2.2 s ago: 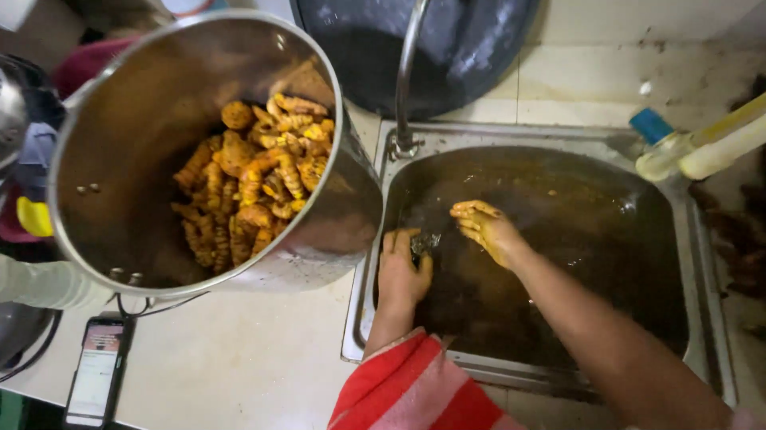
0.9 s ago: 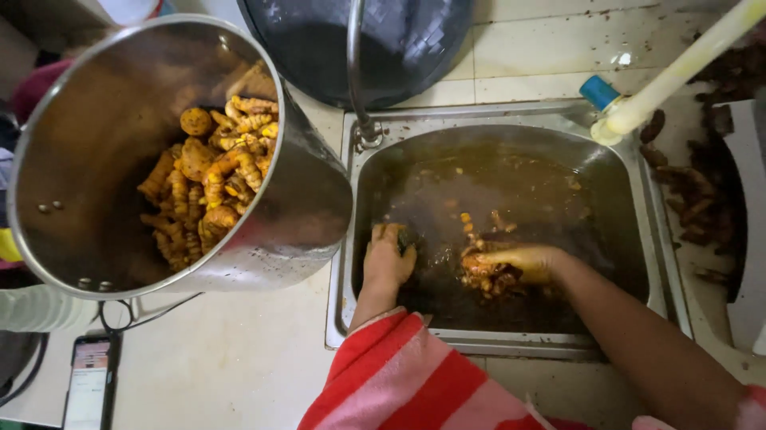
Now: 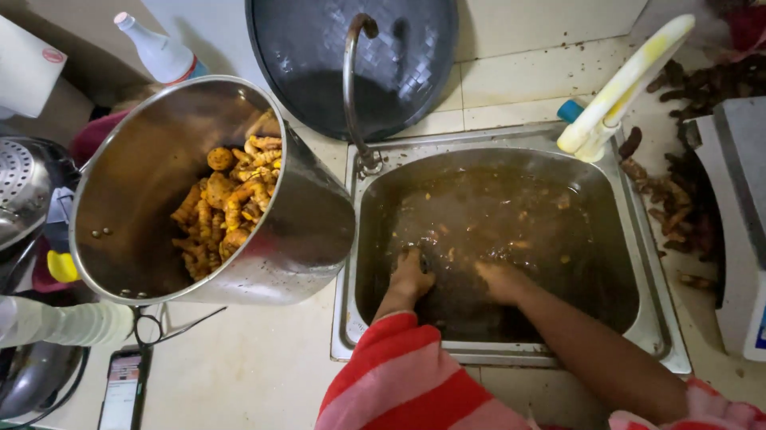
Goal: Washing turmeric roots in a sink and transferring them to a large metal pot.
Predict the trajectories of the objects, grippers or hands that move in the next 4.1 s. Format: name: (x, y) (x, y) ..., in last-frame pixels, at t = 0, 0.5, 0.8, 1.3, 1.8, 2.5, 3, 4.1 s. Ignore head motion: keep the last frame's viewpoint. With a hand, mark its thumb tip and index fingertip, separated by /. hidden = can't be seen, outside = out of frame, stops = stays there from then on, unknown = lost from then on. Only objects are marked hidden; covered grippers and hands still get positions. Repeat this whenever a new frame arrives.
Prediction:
steel wool scrubber: (421, 259) (439, 270) (431, 263) (487, 244) (427, 232) (491, 244) stops
knobby turmeric root: hidden (470, 269) (478, 267) (500, 262) (483, 255) (505, 248) (503, 250) (508, 257)
left hand: (433, 247)/(408, 246) (447, 277)/(454, 264) (437, 278)/(426, 257) (503, 255)/(493, 233) (439, 230)/(422, 229) (492, 251)/(489, 235) (485, 260)/(475, 236) (499, 254)/(487, 239)
right hand: (485, 293)/(472, 267) (477, 285)/(479, 256) (470, 266)/(472, 257) (490, 244)/(474, 252) (496, 234)/(471, 246) (507, 235)/(495, 236) (509, 233)/(503, 236) (506, 238)/(498, 242)

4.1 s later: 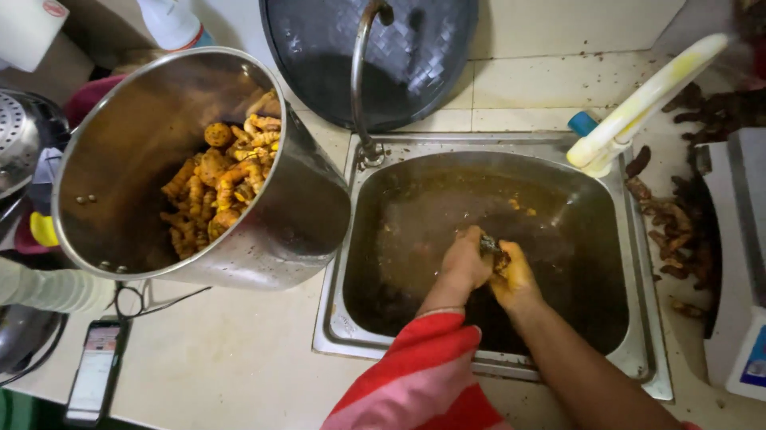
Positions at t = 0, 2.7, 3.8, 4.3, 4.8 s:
steel wool scrubber: (487, 246) (478, 264) (493, 250) (443, 241) (478, 231)
left hand: (493, 256)/(483, 240) (490, 266)/(485, 256) (502, 260)/(491, 251) (450, 255)/(432, 237) (479, 235)/(474, 235)
right hand: (501, 240)/(493, 244) (493, 248)/(484, 251) (507, 240)/(501, 243) (521, 235)/(506, 237) (492, 242)/(486, 247)

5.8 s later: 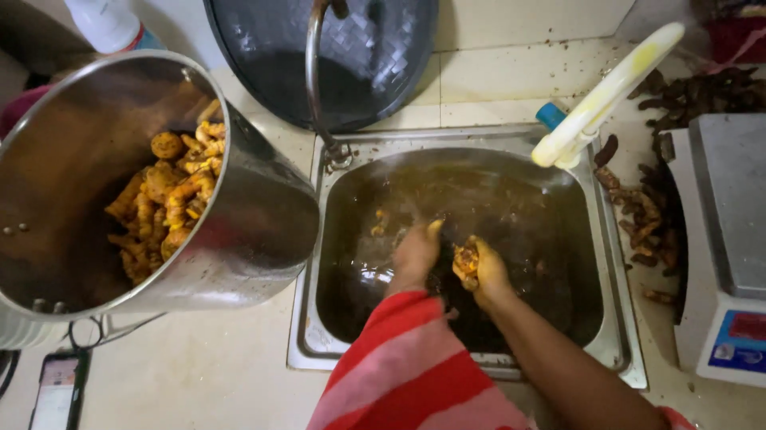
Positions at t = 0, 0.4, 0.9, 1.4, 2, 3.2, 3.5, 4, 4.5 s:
steel wool scrubber: (425, 229) (427, 236) (458, 229) (446, 236) (431, 244) (465, 245) (474, 245) (452, 252) hidden
knobby turmeric root: (466, 263) (470, 263) (470, 255) (471, 253) stops
left hand: (437, 223)/(432, 232) (441, 239)/(426, 225) (468, 226)/(456, 227) (473, 233)/(461, 230) (444, 247)/(429, 239) (471, 230)/(466, 222) (475, 256)/(469, 250) (466, 250)/(457, 246) (488, 250)/(480, 246)
right hand: (473, 233)/(465, 255) (476, 238)/(465, 261) (473, 246)/(462, 254) (485, 236)/(472, 245) (494, 225)/(472, 242) (479, 235)/(466, 245) (483, 234)/(470, 242) (486, 228)/(476, 243) (488, 237)/(478, 244)

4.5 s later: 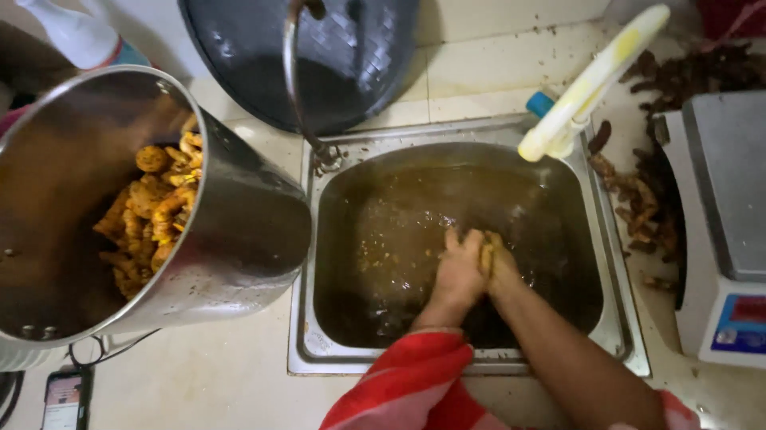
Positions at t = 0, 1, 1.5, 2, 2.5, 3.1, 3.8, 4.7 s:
steel wool scrubber: hidden hidden hidden hidden hidden (442, 236) (474, 236) (478, 245)
knobby turmeric root: (477, 249) (473, 252) (468, 259) (482, 254) (482, 252) (482, 248) (487, 247) (492, 254)
left hand: (489, 248)/(482, 244) (470, 215)/(458, 212) (456, 224)/(447, 218) (475, 244)/(463, 237) (502, 257)/(489, 252) (457, 233)/(441, 225) (475, 233)/(463, 233) (493, 245)/(481, 237)
right hand: (489, 234)/(480, 242) (484, 231)/(471, 247) (472, 226)/(458, 254) (488, 225)/(479, 243) (494, 230)/(486, 241) (500, 224)/(483, 239) (486, 227)/(482, 234) (491, 226)/(488, 238)

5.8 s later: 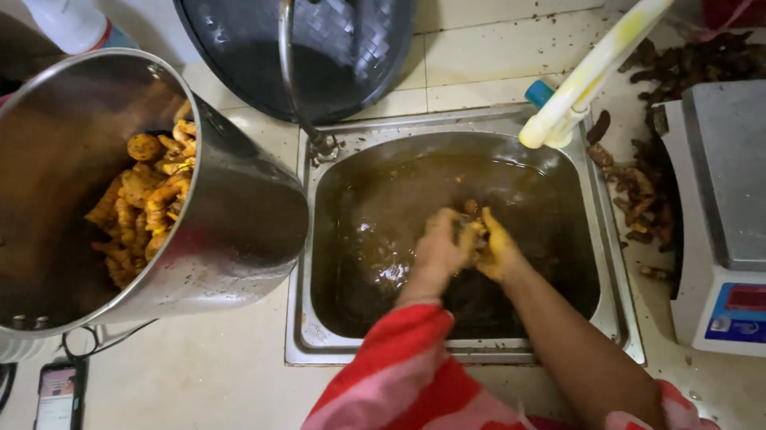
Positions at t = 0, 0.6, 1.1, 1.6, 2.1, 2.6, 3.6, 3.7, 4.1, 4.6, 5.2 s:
steel wool scrubber: (458, 227) (438, 228) (423, 229) (418, 227) (414, 225) (409, 224) (436, 245) (420, 236) (408, 223) (394, 206) (378, 185)
knobby turmeric root: (479, 236) (474, 242) (472, 240) (475, 245) (466, 253) (462, 241) (464, 243) (463, 243) (481, 226) (503, 203) (531, 175)
handful of turmeric roots: hidden hidden hidden hidden hidden hidden hidden hidden hidden (459, 265) (452, 239)
left hand: (471, 228)/(459, 221) (472, 207)/(460, 205) (434, 226)/(423, 221) (464, 217)/(451, 213) (453, 218)/(441, 216) (416, 242)/(411, 230) (439, 247)/(441, 240) (435, 252)/(431, 235) (423, 244)/(396, 241) (432, 233)/(431, 254) (384, 198)/(369, 193)
right hand: (486, 207)/(473, 228) (468, 221)/(464, 240) (476, 222)/(466, 230) (475, 228)/(468, 237) (466, 237)/(458, 246) (466, 225)/(460, 237) (458, 232)/(459, 234) (458, 236)/(457, 238) (463, 255)/(469, 255) (475, 236)/(475, 249) (502, 161)/(520, 169)

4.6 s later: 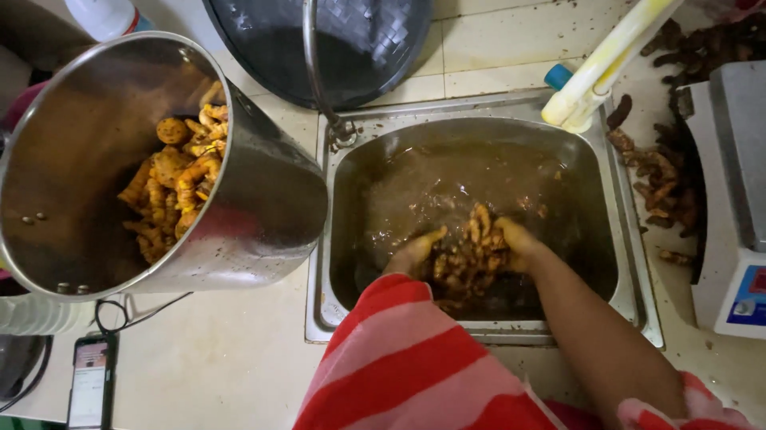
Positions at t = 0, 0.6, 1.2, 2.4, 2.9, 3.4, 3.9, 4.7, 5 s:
steel wool scrubber: (406, 195) (389, 174) (423, 180) (413, 217) (388, 230) (437, 239) (466, 247) (459, 235) (462, 233)
knobby turmeric root: (515, 192) (545, 163) (490, 197) (525, 250) (500, 239) (474, 239) (480, 251) (475, 240) (476, 249)
handful of turmeric roots: (470, 254) (464, 228) (457, 203) (472, 254) hidden hidden hidden hidden hidden
left hand: (444, 222)/(443, 243) (396, 187)/(380, 182) (408, 174)/(417, 199) (397, 203)/(435, 227) (400, 259)/(401, 228) (436, 229)/(441, 218) (476, 253)/(465, 234) (465, 237)/(460, 231) (470, 240)/(460, 236)
right hand: (487, 225)/(486, 238) (515, 150)/(533, 158) (479, 184)/(475, 198) (533, 239)/(467, 215) (486, 252)/(495, 229) (459, 259)/(463, 236) (454, 273)/(452, 247) (462, 257)/(456, 238) (467, 260)/(462, 252)

